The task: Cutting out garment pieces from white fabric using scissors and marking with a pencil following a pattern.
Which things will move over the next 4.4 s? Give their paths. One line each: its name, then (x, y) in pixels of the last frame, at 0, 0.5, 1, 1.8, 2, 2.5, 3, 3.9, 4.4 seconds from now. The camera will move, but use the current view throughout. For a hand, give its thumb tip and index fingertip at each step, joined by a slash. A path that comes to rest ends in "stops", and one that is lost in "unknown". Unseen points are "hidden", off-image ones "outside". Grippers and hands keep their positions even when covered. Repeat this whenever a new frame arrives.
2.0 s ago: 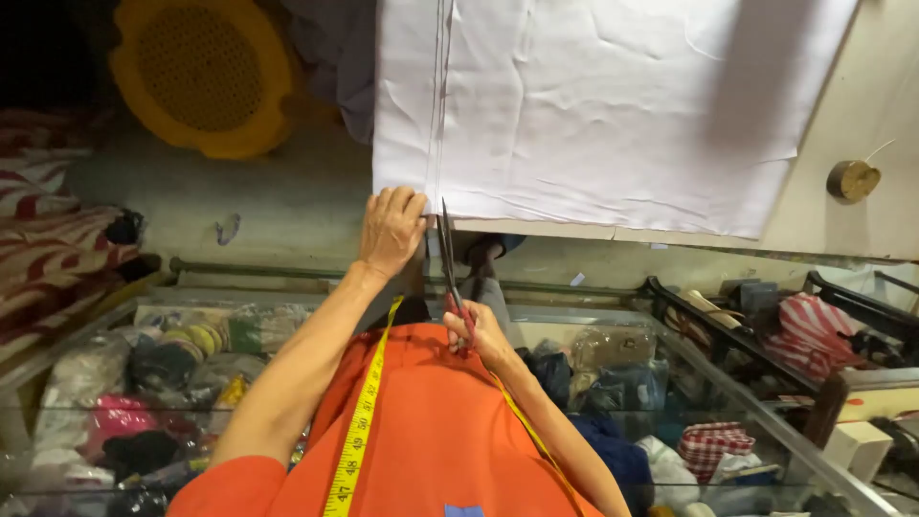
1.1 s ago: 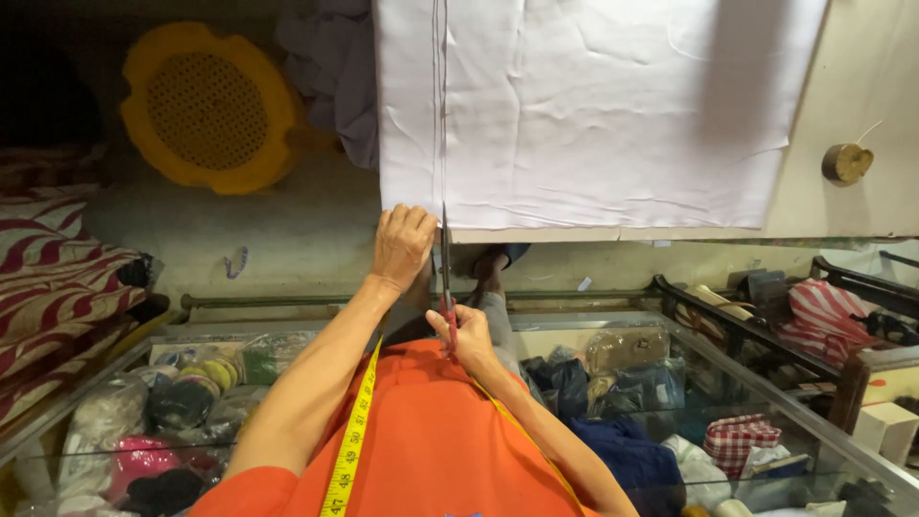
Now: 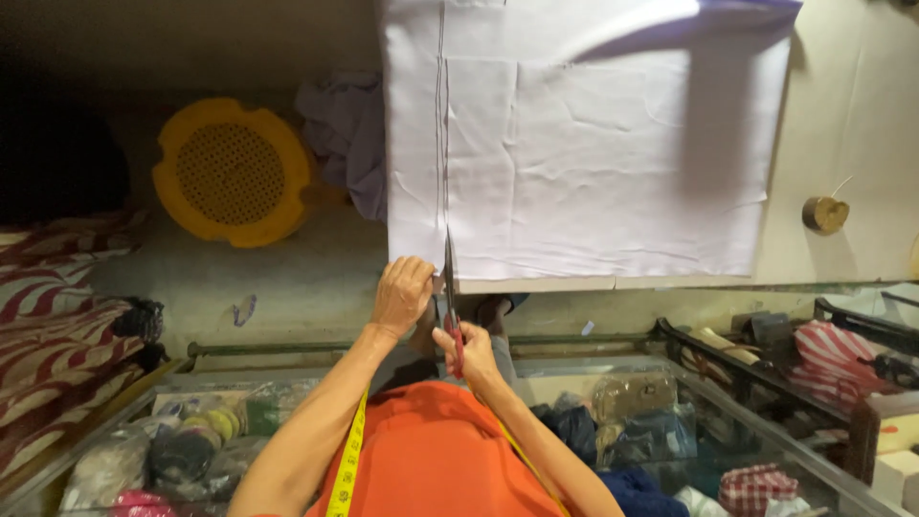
red-handled scissors: (451, 307) (450, 300) (449, 289) (450, 253) (450, 254) (449, 235) (451, 216) (445, 180) (446, 165)
right hand: (432, 333)/(448, 347) (432, 325)/(447, 340) (428, 312)/(444, 329) (431, 275)/(442, 291) (428, 276)/(443, 294) (431, 256)/(444, 276) (431, 236)/(442, 256) (425, 200)/(438, 221) (425, 185)/(438, 206)

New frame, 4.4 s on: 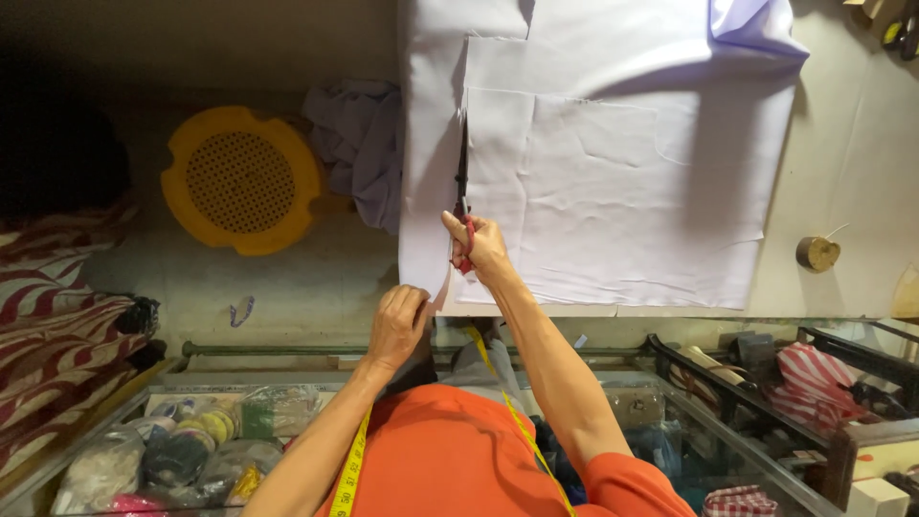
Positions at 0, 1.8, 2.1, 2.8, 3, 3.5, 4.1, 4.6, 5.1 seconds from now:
red-handled scissors: (462, 195) (489, 335) (434, 300) (405, 253) (403, 241) (392, 204) (397, 195) (396, 196) (390, 205)
large white fabric: (592, 167) hidden (620, 178) (559, 169) (554, 175) stops
right hand: (441, 214)/(453, 234) (475, 372)/(498, 382) (412, 327)/(425, 344) (370, 262)/(341, 267) (366, 243)/(340, 241) (349, 198)/(342, 213) (356, 183)/(340, 203) (354, 184)/(339, 206) (349, 197)/(334, 216)

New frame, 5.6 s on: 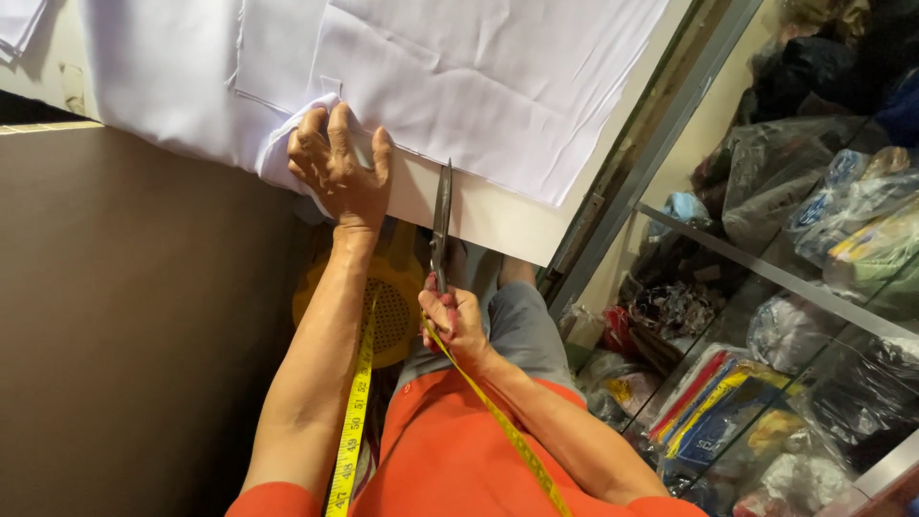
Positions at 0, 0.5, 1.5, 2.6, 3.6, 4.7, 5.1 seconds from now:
red-handled scissors: (439, 253) (442, 254) (499, 278) (646, 301) outside outside outside
left hand: (381, 130)/(345, 110) (384, 129)/(345, 109) (385, 134)/(348, 113) (349, 151)/(319, 119) outside outside outside
right hand: (422, 293)/(427, 313) (420, 298)/(435, 319) (473, 311)/(481, 330) (625, 322)/(635, 347) outside outside outside

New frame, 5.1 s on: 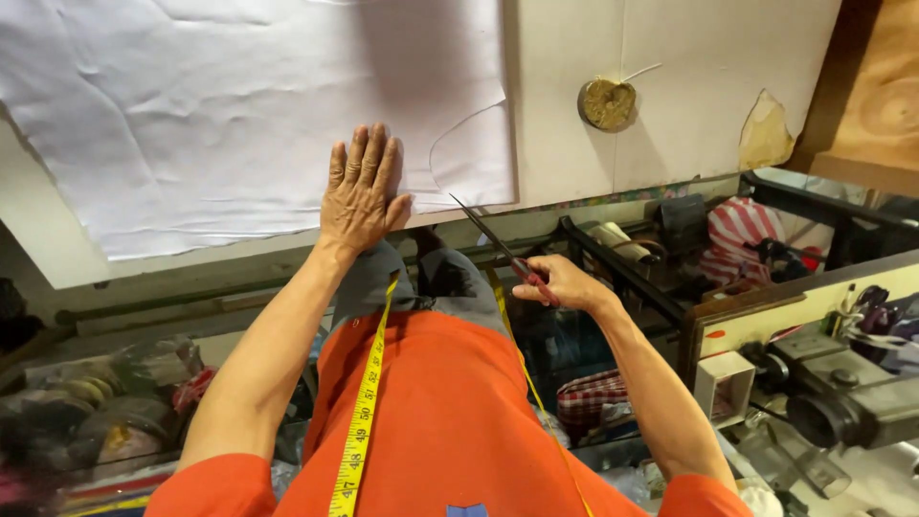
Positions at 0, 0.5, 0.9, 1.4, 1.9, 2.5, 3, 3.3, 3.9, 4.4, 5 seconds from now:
red-handled scissors: (510, 256) (517, 240) (515, 237) (505, 236) (495, 242) (478, 246) (466, 248) (461, 249) (478, 242) (505, 205) (512, 200)
right hand: (513, 295)/(531, 291) (529, 277)/(550, 272) (534, 275)/(551, 270) (518, 277)/(536, 272) (503, 281)/(523, 279) (479, 286)/(500, 287) (455, 294)/(481, 301) (447, 297)/(476, 305) (479, 290)/(502, 292) (532, 246)/(553, 238) (545, 239)/(563, 232)

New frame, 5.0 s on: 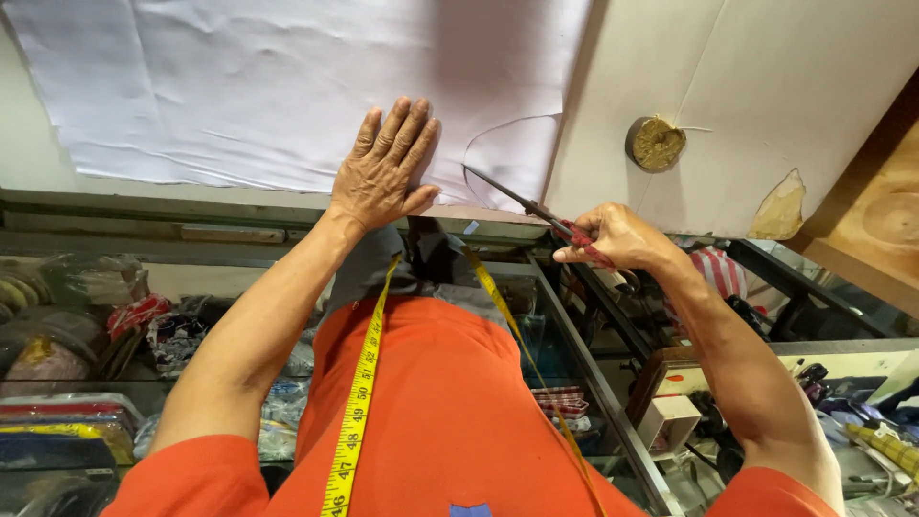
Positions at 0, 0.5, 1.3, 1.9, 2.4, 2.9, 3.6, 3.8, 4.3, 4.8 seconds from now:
red-handled scissors: (541, 214) (536, 213) (520, 274) (461, 237) (445, 220) (440, 207) (427, 185) (418, 181) (415, 173) (421, 160)
large white fabric: (309, 40) (309, 40) outside outside outside outside outside outside stops
left hand: (444, 187)/(440, 121) (444, 186)/(440, 119) (456, 183)/(457, 186) (439, 170)/(457, 160) (435, 164)/(455, 159) (435, 155)/(454, 151) (441, 133)/(463, 122) (436, 127)/(457, 117) (530, 87)/(565, 93) (521, 91)/(567, 89)
right hand: (564, 263)/(583, 259) (557, 265)/(577, 262) (517, 315)/(538, 327) (439, 276)/(454, 290) (411, 251)/(428, 274) (401, 238)/(416, 263) (378, 198)/(381, 232) (370, 193)/(369, 224) (363, 179)/(357, 213) (369, 157)/(359, 197)

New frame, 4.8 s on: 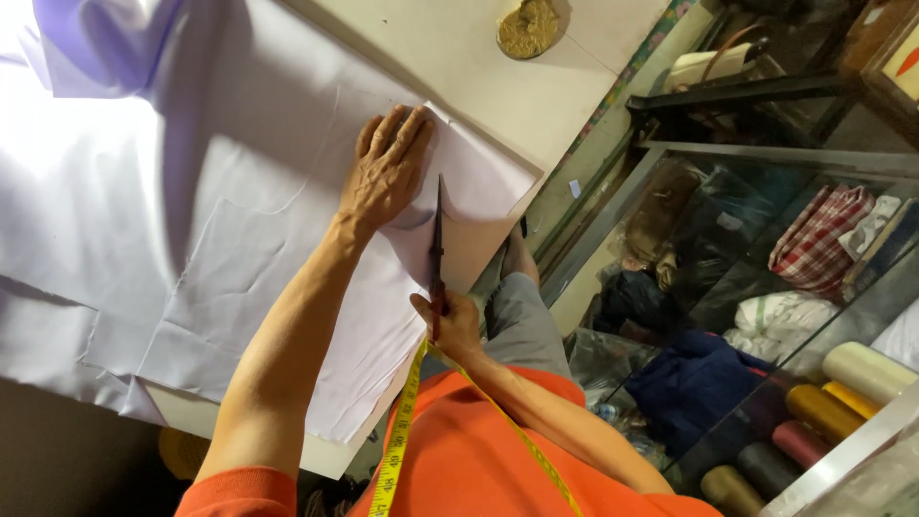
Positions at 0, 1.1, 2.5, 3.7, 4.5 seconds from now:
red-handled scissors: (437, 260) (427, 235) (470, 210) (520, 142) (515, 142)
left hand: (419, 162)/(432, 125) (417, 165)/(428, 125) (418, 162)/(430, 125) (401, 138)/(345, 124) (404, 135)/(344, 121)
right hand: (412, 299)/(436, 321) (399, 268)/(415, 288) (454, 246)/(472, 262) (544, 183)/(565, 165) (541, 182)/(571, 166)

